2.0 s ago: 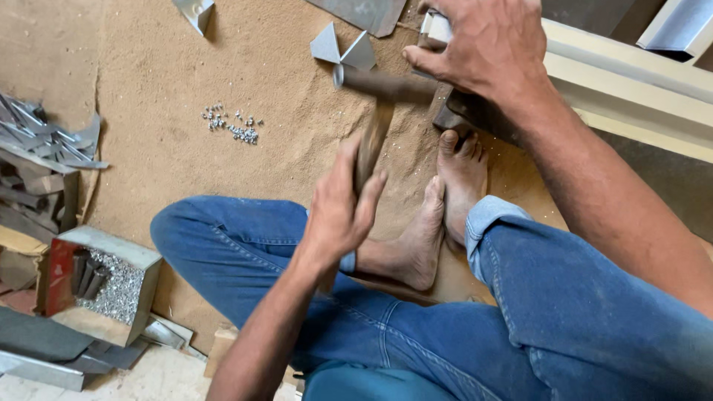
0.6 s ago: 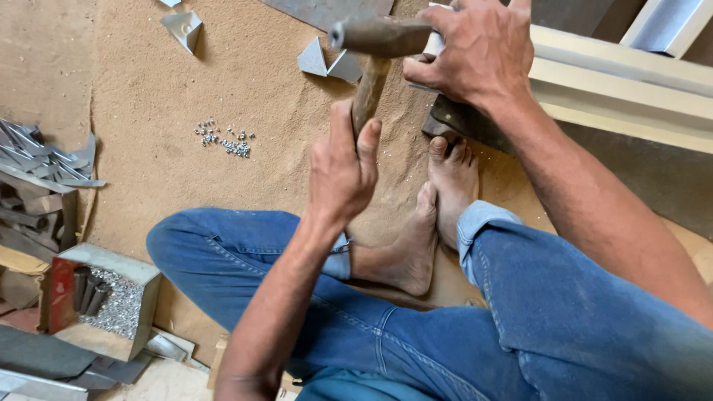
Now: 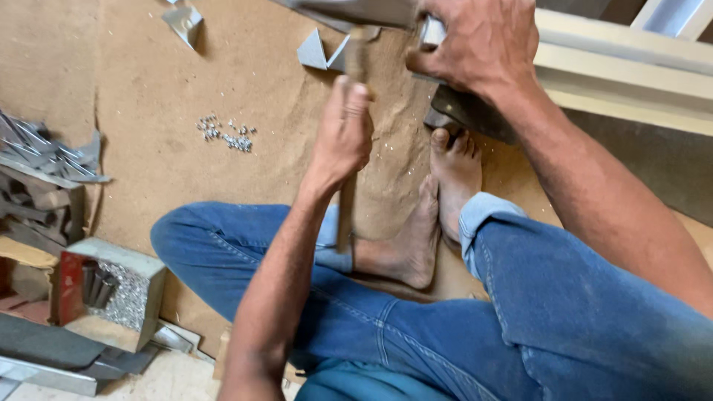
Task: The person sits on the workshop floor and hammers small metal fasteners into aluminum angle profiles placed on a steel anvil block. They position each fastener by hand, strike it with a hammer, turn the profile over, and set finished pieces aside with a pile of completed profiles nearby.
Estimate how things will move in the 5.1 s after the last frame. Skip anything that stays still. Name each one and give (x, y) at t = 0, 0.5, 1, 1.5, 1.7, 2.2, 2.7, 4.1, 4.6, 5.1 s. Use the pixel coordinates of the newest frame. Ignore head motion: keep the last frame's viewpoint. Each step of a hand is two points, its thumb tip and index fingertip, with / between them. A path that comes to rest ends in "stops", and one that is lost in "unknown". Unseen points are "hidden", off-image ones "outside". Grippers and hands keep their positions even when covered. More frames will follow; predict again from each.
wooden-handled hammer: (354, 95) (333, 223) (333, 223) (333, 223) (333, 223) (333, 223) (384, 218) (438, 184) (374, 233) (357, 239)
cream folded aluminum profile: (607, 69) (456, 51) (495, 40) (465, 51) (496, 74) (539, 110) (503, 100) (505, 87) (505, 88) (494, 73)
left hand: (358, 76)/(368, 88) (303, 172)/(292, 157) (249, 129)/(241, 116) (426, 169)/(423, 162) (456, 158)/(460, 146) (435, 173)/(432, 138) (367, 247)/(358, 231) (404, 201)/(396, 186) (353, 248)/(351, 248) (250, 137)/(244, 117)
right hand: (413, 61)/(424, 20) (435, 81)/(436, 42) (460, 91)/(498, 34) (444, 77)/(485, 33) (463, 85)/(516, 45) (480, 151)/(528, 116) (451, 137)/(499, 106) (448, 133)/(486, 94) (463, 139)/(476, 108) (476, 133)/(521, 78)

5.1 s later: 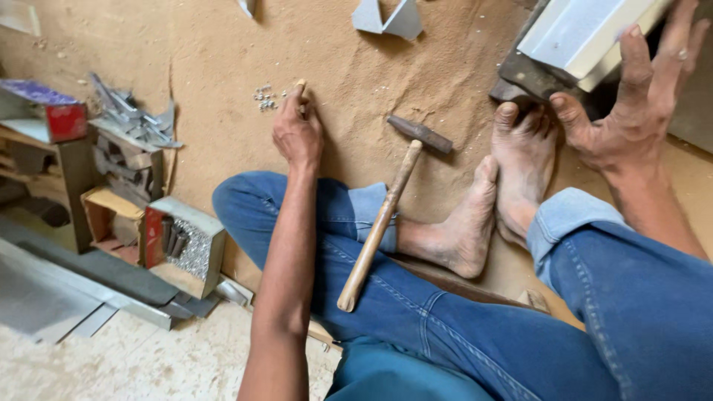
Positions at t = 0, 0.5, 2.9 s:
cream folded aluminum profile: (590, 31) (584, 39) (530, 40)
left hand: (303, 108)/(298, 86) (440, 124)/(434, 96) (508, 98)/(497, 51)
right hand: (554, 108)/(628, 38) (579, 107)/(657, 42) unknown

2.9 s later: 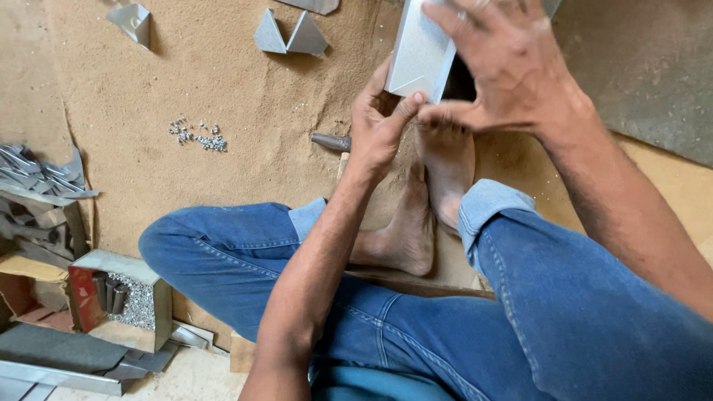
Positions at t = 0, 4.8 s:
cream folded aluminum profile: (426, 42) outside

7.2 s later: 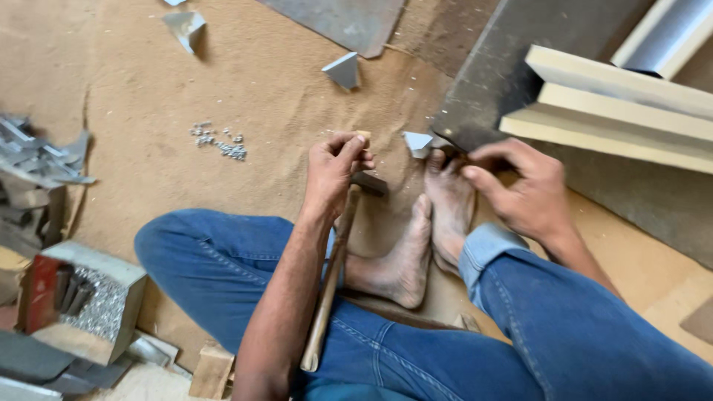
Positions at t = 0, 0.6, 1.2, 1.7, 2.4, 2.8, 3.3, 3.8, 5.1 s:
wooden-handled hammer: (338, 254) (338, 254) (338, 254) (338, 254) (338, 254) (338, 254) (338, 254) (338, 254) (335, 120)
cream folded aluminum profile: (618, 109) (618, 109) (618, 109) (618, 109) (618, 109) (601, 142) (587, 125) (598, 134) (608, 138)
small triangular metal end cap: (418, 143) hidden hidden hidden (431, 181) (398, 87) (400, 78) (409, 78) hidden
left hand: (360, 138)/(364, 136) (400, 148)/(406, 125) unknown
right hand: (479, 174)/(485, 164) (469, 176)/(471, 168) (419, 184)/(411, 173) (431, 186)/(413, 168) (497, 151)/(534, 105) (431, 128)/(466, 79) (417, 119)/(459, 75) (387, 106)/(406, 50) (387, 83)/(413, 40)

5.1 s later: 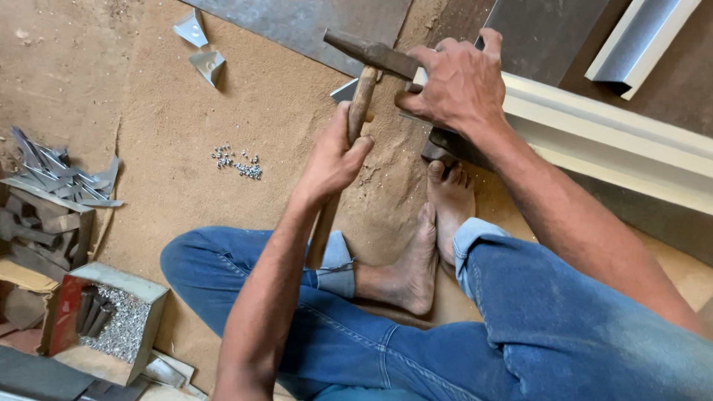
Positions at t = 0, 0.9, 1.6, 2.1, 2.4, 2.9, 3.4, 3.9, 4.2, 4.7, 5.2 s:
wooden-handled hammer: (350, 134) (338, 239) (338, 239) (338, 239) (338, 264) (429, 211) (420, 215) (427, 205) (387, 330) (418, 209) (358, 262)
cream folded aluminum profile: (590, 136) (493, 76) (556, 120) (534, 128) (517, 124) (520, 122) (507, 124) (504, 122) (500, 124) (499, 118) (501, 124)
left hand: (365, 136)/(361, 116) (243, 164)/(236, 153) (426, 180)/(426, 166) (416, 196)/(412, 168) (345, 257)/(338, 234) (415, 234)/(400, 216) (408, 237)/(395, 224) (420, 227)/(407, 218) (419, 263)/(411, 250) (401, 234)/(396, 221) (363, 273)/(351, 274)
right hand: (392, 102)/(413, 65) (431, 129)/(469, 85) (511, 156)/(556, 125) (467, 179)/(513, 149) (449, 174)/(494, 144) (452, 160)/(490, 143) (455, 165)/(483, 133) (448, 171)/(479, 125) (445, 171)/(477, 128) (462, 150)/(474, 130) (460, 186)/(470, 145)

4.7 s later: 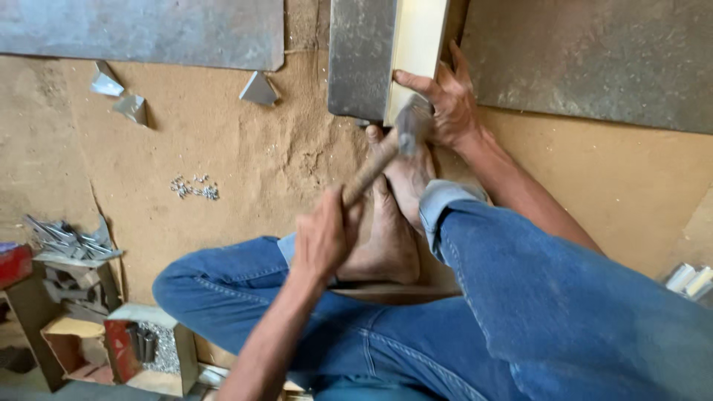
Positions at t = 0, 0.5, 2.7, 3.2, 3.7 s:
wooden-handled hammer: (360, 184) (323, 253) (300, 168) stops
cream folded aluminum profile: (418, 53) (413, 63) (333, 64) (360, 72) (357, 69)
left hand: (360, 213)/(348, 201) (335, 261)/(328, 264) (337, 107)/(316, 74) (366, 118)/(348, 83) (357, 115)/(339, 80)
right hand: (405, 102)/(402, 76) (408, 143)/(389, 97) unknown

